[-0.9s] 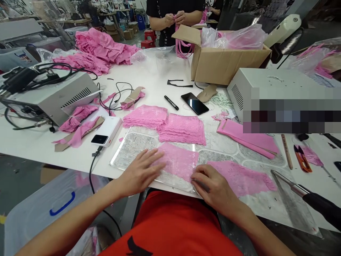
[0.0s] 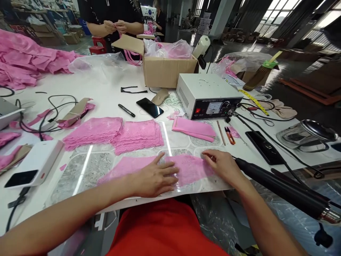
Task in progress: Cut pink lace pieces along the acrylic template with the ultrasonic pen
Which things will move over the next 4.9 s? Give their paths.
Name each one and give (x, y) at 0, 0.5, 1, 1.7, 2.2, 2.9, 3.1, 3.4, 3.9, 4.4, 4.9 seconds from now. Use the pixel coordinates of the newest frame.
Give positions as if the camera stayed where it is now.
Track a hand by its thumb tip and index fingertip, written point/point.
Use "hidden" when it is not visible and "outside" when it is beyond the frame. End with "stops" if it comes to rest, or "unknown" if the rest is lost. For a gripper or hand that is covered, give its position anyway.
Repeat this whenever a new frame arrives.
pink mesh fabric piece: hidden hidden hidden hidden hidden (189, 129) (187, 128) (188, 128) (194, 124) (187, 162) (190, 168)
left hand: (175, 189)/(178, 184) (167, 186)/(169, 185) (168, 184)/(173, 180) (170, 178)/(178, 169) (181, 128)/(182, 127) (184, 123)/(184, 118) unknown
right hand: (205, 156)/(201, 155) (198, 163)/(200, 167) (206, 157)/(203, 151) (219, 172)/(215, 165) (205, 146)/(202, 144) (197, 132)/(196, 128) (198, 130)/(196, 129) (202, 129)/(199, 129) (210, 121)/(206, 121) (207, 168)/(198, 167) (217, 175)/(211, 170)

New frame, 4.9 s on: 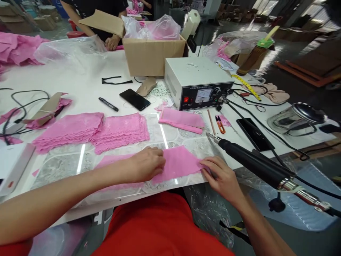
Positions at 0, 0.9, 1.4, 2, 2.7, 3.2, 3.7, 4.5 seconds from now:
pink mesh fabric piece: (178, 162) (165, 155) (177, 169) (182, 164) (182, 164) (182, 164) (182, 164) (177, 161)
pink mesh fabric piece: hidden hidden (168, 159) (101, 180) (92, 180) (93, 183) (108, 178) (128, 175)
left hand: (162, 169)/(159, 173) (194, 163)/(196, 169) (170, 147)/(164, 150) (88, 177)/(90, 181) (78, 188)/(81, 191) (85, 186)/(94, 177) (96, 185)/(107, 171) (154, 169)/(166, 160)
right hand: (204, 167)/(198, 163) (206, 166)/(203, 161) (183, 172)/(184, 166) (135, 175)/(132, 178) (119, 165)/(122, 167) (128, 183)/(120, 184) (148, 178)/(136, 175) (208, 165)/(202, 159)

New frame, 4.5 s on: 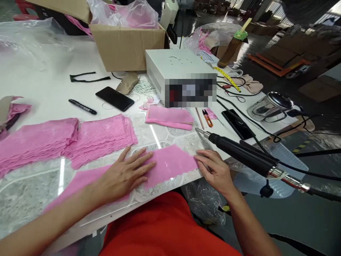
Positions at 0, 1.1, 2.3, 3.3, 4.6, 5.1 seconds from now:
black ultrasonic pen: (242, 154) (242, 154) (241, 153) (293, 182) hidden hidden
pink mesh fabric piece: (169, 163) (177, 161) stops
left hand: (146, 176)/(157, 164) (170, 173)/(183, 162) (174, 172)/(185, 160) (175, 172)/(185, 161) (139, 178)/(151, 174) (133, 187)/(149, 185)
right hand: (200, 162)/(194, 158) (207, 167)/(201, 164) (225, 149)/(240, 137) (277, 171)/(267, 163) unknown

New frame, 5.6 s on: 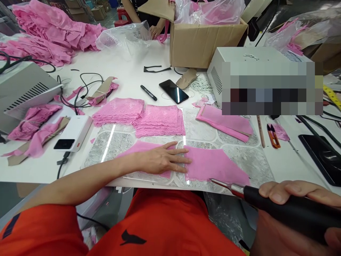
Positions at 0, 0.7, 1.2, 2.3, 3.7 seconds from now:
black ultrasonic pen: (298, 211) (283, 212) (282, 213) (273, 209) (229, 196)
left hand: (171, 167)/(186, 174) (172, 170)/(186, 180) (172, 172)/(188, 181) (172, 172)/(187, 182) (153, 180)/(165, 175)
right hand: (327, 224)/(308, 198) (280, 218)/(269, 193) (276, 217)/(265, 191) (264, 210)/(256, 191) (224, 201)/(217, 179)

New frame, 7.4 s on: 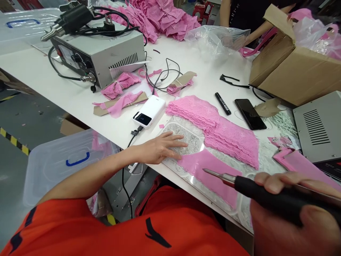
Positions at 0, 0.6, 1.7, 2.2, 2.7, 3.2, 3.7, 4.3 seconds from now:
black ultrasonic pen: (285, 204) (258, 185) (313, 178) (323, 180) (318, 177) (313, 174) outside outside
left hand: (167, 151)/(181, 161) (169, 153)/(181, 161) (195, 164)/(202, 163) (194, 158)/(202, 160) (197, 159)/(202, 160) (198, 160)/(202, 160) (195, 155)/(205, 158) (199, 156)/(208, 157)
right hand: (305, 207)/(305, 192) (240, 178)/(243, 165) (279, 160)/(286, 154) (282, 160)/(290, 154) (280, 157)/(287, 151) (275, 156)/(284, 150) outside outside

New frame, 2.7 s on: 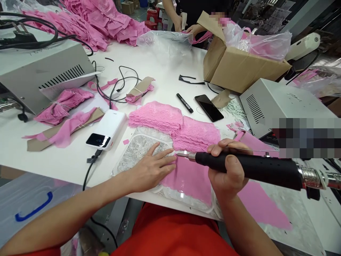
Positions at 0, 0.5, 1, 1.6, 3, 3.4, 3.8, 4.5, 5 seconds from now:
black ultrasonic pen: (253, 169) (249, 167) (315, 179) (334, 199) outside outside outside outside (306, 192)
right hand: (226, 155)/(230, 148) (223, 155)/(227, 149) (274, 163)/(275, 155) (293, 181)/(295, 172) (313, 218)/(305, 201) (307, 215)/(301, 203) (309, 207)/(307, 194) (305, 203)/(303, 193) (270, 176)/(271, 168)

